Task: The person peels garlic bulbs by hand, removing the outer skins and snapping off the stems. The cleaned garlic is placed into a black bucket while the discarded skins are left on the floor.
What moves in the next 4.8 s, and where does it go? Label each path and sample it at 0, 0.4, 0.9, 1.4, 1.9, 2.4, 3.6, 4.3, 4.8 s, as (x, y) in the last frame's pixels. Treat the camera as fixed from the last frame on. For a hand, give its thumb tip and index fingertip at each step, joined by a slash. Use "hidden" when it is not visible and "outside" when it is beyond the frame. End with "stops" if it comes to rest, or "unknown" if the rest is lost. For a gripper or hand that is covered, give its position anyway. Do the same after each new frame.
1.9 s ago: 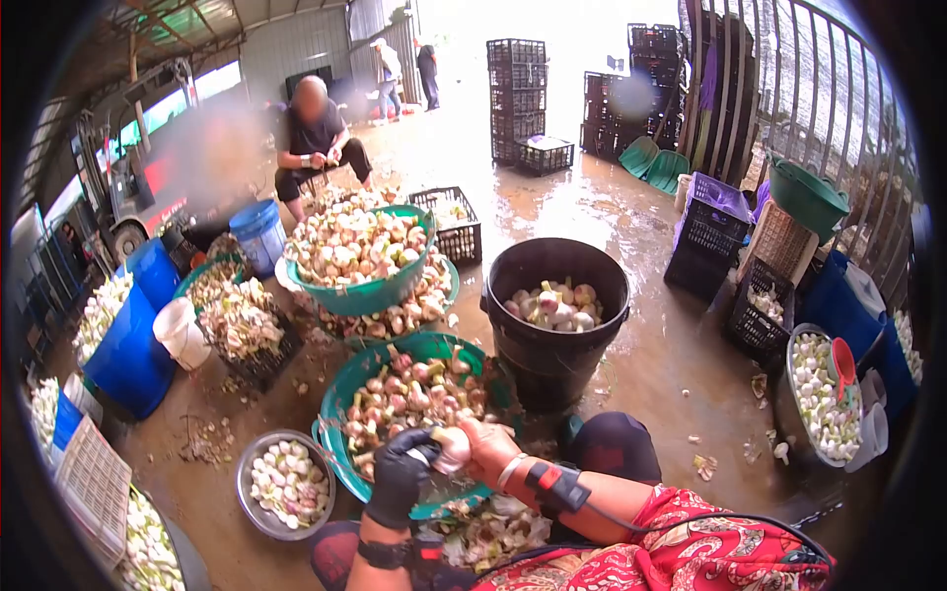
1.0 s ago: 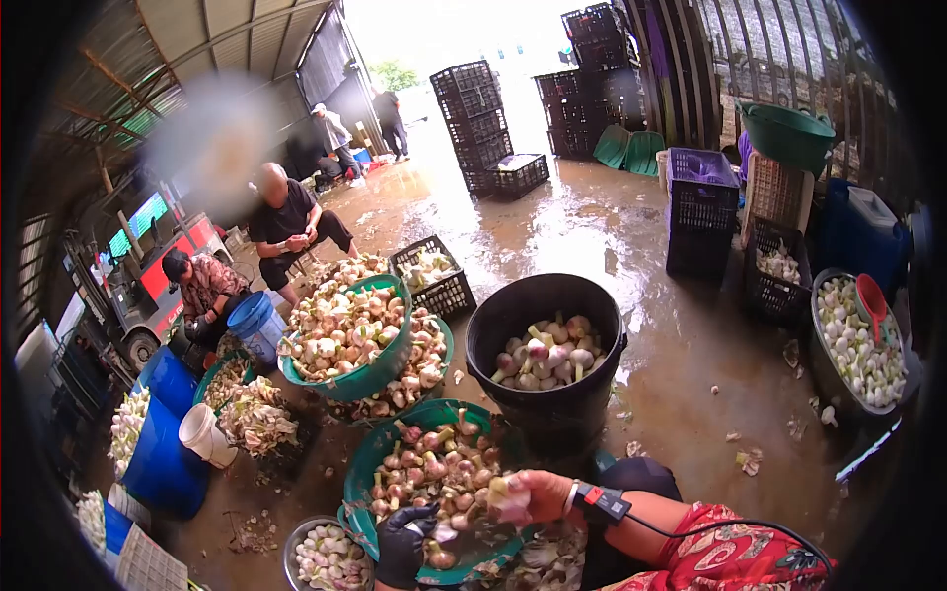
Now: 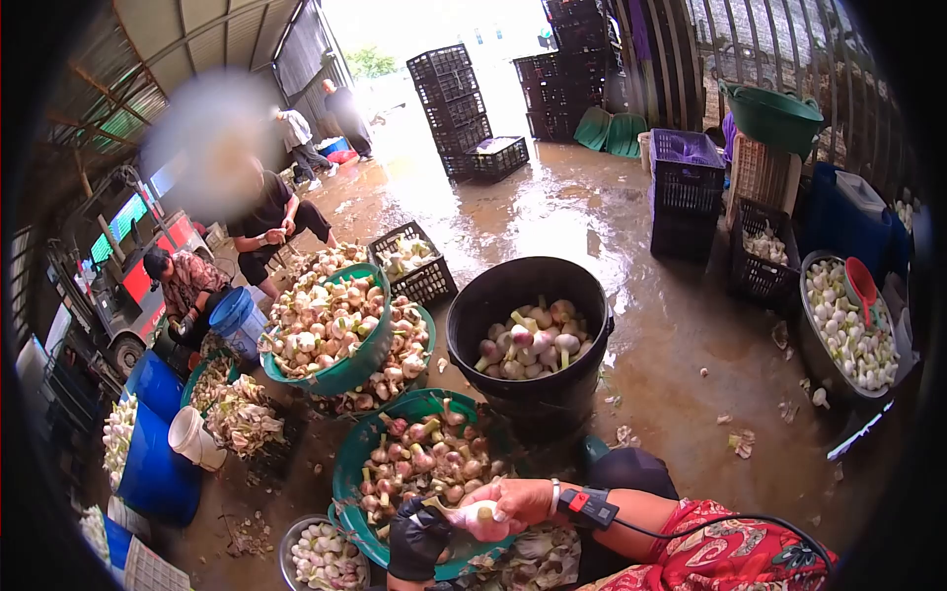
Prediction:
white garlic bulb: (482, 520) (471, 489) (446, 483) (458, 353) hidden hidden hidden hidden hidden
pink-streaked garlic bulb: hidden hidden hidden hidden (520, 335) (526, 362) (445, 477) (458, 493) (413, 486)
left hand: (444, 516)/(449, 506) (472, 509)/(459, 485) (437, 492)/(438, 476) (443, 383)/(442, 364) (524, 355)/(507, 332) (516, 370)/(515, 352) (429, 484)/(431, 470) (436, 496)/(437, 480) (396, 490)/(409, 485)
right hand: (496, 507)/(462, 514) (466, 491)/(458, 481) (499, 447)/(491, 434) (493, 480)/(499, 483) (522, 441)/(519, 445) (537, 422)/(542, 377) (444, 471)/(436, 462) (459, 475)/(450, 482) (491, 467)/(467, 456)

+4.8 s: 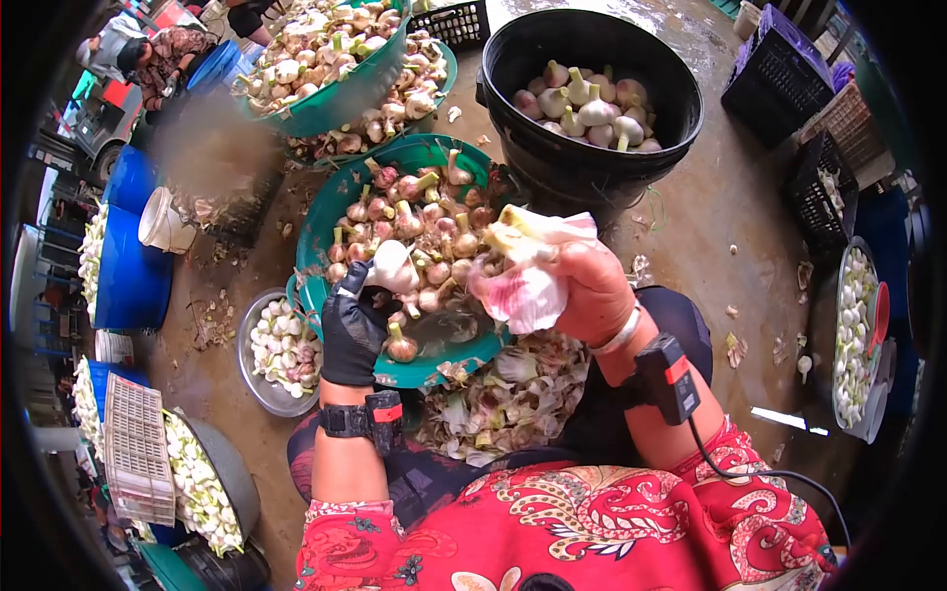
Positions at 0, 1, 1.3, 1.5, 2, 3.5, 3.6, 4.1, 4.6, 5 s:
pink-streaked garlic bulb: (392, 267) (453, 260) (449, 269) (552, 70) hidden hidden hidden hidden hidden hidden
garlic bulb with long stem: hidden hidden hidden hidden hidden (451, 290) (452, 303) (466, 270) (443, 275) (442, 274)
left hand: (366, 272)/(386, 265) (434, 281)/(437, 259) (431, 280)/(442, 266) (426, 149)/(447, 117) (449, 296)/(446, 281) (421, 298)/(429, 287) (421, 305)/(430, 292) (421, 308)/(426, 293) (407, 280)/(412, 257) (410, 277)/(415, 260)
right hand: (535, 269)/(494, 238) (491, 305)/(511, 305) (518, 280)/(517, 305) (520, 312)/(519, 305) (523, 340)/(515, 335) (448, 282)/(438, 275) (459, 277)/(444, 295) (482, 276)/(459, 253) (436, 302)/(433, 246) (437, 288)/(440, 242)

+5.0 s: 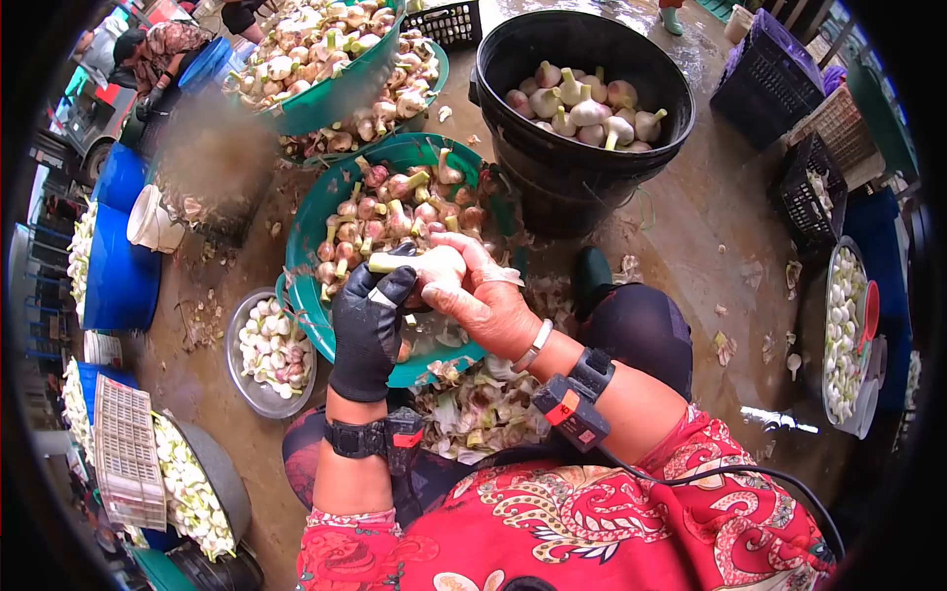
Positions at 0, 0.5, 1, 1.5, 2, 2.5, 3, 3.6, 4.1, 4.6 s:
garlic bulb with long stem: (436, 270) (457, 286) (453, 332) (427, 308) (422, 297) (427, 281) (431, 151) hidden hidden hidden
left hand: (404, 273)/(409, 256) (421, 296)/(425, 275) (410, 294)/(413, 268) (391, 298)/(397, 283) (385, 292)/(395, 277) (406, 286)/(409, 272) (353, 173)/(381, 150) (417, 309)/(419, 313) (419, 295)/(431, 290) (414, 299)/(418, 274)
right hand: (432, 284)/(435, 239) (457, 265)/(440, 283) (441, 298)/(432, 326) (443, 288)/(444, 282) (467, 328)/(473, 312) (476, 297)/(460, 293) (503, 373)/(497, 365) (504, 367)/(495, 368) (439, 299)/(432, 265) (429, 316)/(430, 263)

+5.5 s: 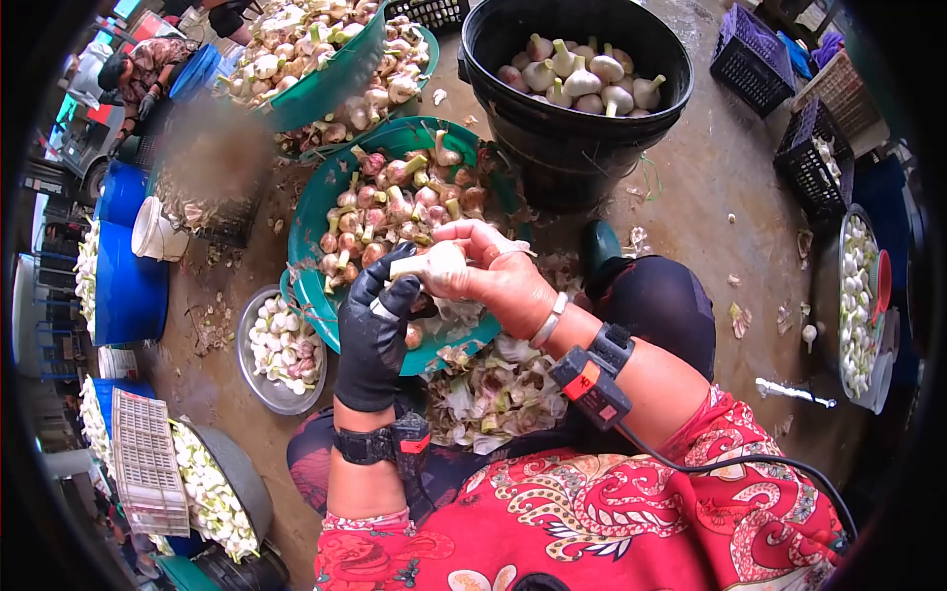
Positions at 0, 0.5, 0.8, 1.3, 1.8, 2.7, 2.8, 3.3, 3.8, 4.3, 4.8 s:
small tan garlic bulb: (442, 266) (444, 267) (445, 259) (449, 292) (427, 269) (440, 276) (443, 279) (432, 297) (445, 297) (451, 301) (416, 280)
left hand: (412, 279)/(411, 251) (414, 272)/(419, 253) (413, 271)/(420, 250) (413, 288)/(418, 270) (422, 294)/(418, 260) (450, 294)/(435, 253) (451, 300)/(438, 256) (412, 315)/(413, 256) (463, 328)/(442, 262) (470, 330)/(445, 258) (430, 301)/(409, 243)
right hand: (442, 270)/(437, 244) (434, 284)/(437, 241) (436, 276)/(442, 237) (455, 252)/(439, 277) (446, 269)/(433, 250) (453, 286)/(468, 265) (463, 267)/(472, 257) (460, 278)/(446, 263) (457, 289)/(467, 287) (454, 290)/(458, 281) (457, 280)/(454, 267)

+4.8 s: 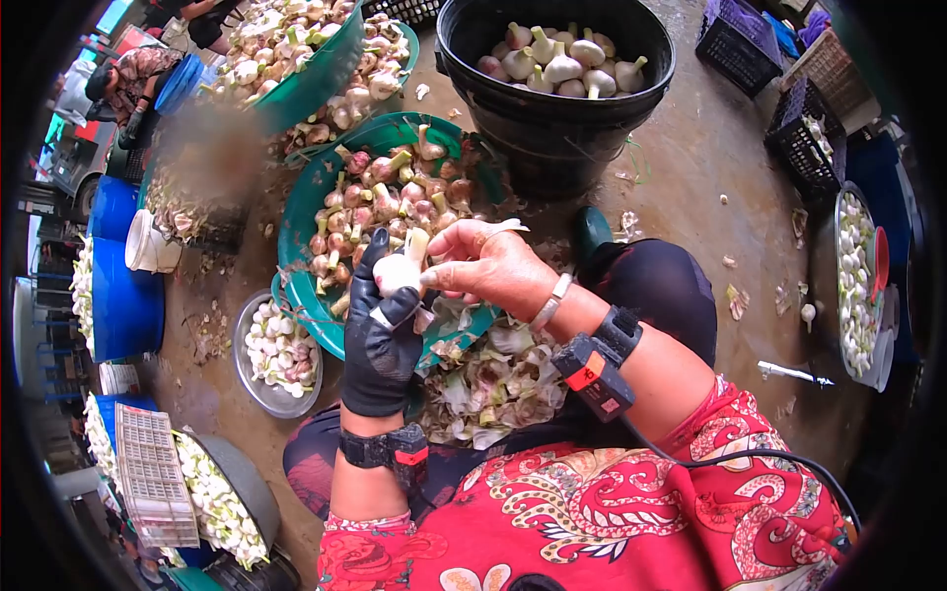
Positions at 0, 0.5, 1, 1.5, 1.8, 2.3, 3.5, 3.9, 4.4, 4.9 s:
small tan garlic bulb: (397, 275) (419, 282) (421, 285) (431, 277) (427, 266) hidden (569, 20) stops
left hand: (411, 295)/(389, 238) (439, 304)/(419, 243) (450, 312)/(416, 243) (447, 299)/(436, 233) (462, 283)/(438, 233) (441, 79)/(472, 50) (415, 257)/(422, 244) (400, 281)/(410, 264) (404, 288)/(408, 264) (383, 282)/(383, 249)
right hand: (439, 272)/(436, 260) (433, 274)/(434, 275) (465, 260)/(469, 271) (482, 246)/(490, 247) (469, 265)/(474, 258) (513, 215)/(517, 222) (439, 294)/(444, 221) (440, 252)/(424, 259) (431, 282)/(427, 217) (462, 283)/(434, 259)

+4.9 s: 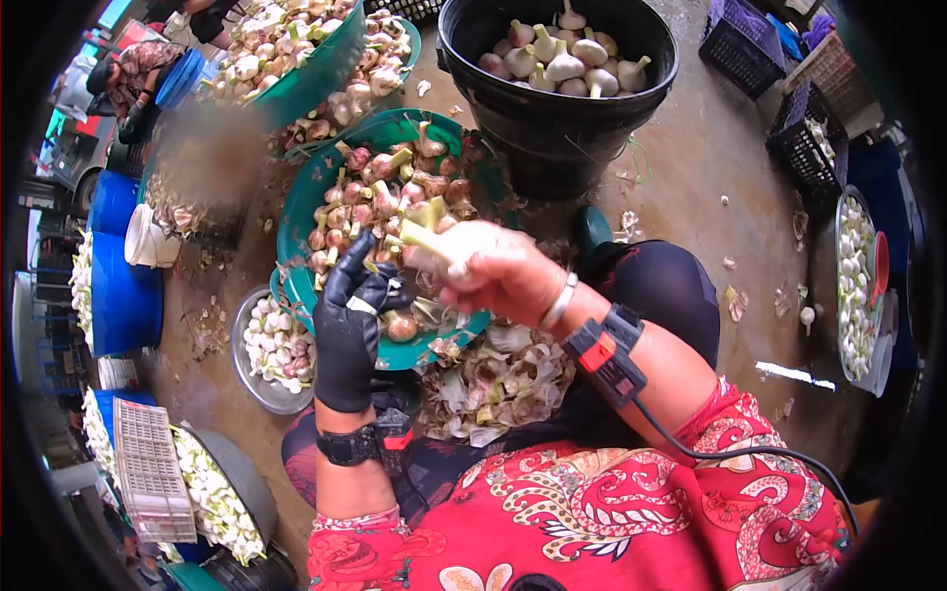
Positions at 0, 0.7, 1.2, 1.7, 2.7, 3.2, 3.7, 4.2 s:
large garlic bulb with green stem: (459, 251) (458, 296) (381, 260) (454, 239) (472, 236) (432, 215) hidden hidden
left hand: (381, 280)/(381, 246) (420, 298)/(427, 283) (338, 273)/(352, 260) (466, 279)/(455, 259) (446, 255)/(438, 249) (385, 225)/(394, 199) (469, 264)/(482, 242) (411, 232)/(426, 227)
right hand: (460, 282)/(432, 258) (442, 257)/(433, 260) (495, 347)/(477, 337) (472, 247)/(483, 245) (511, 216)/(511, 217) (526, 315)/(521, 313) (553, 191)/(542, 184) (472, 248)/(472, 194)

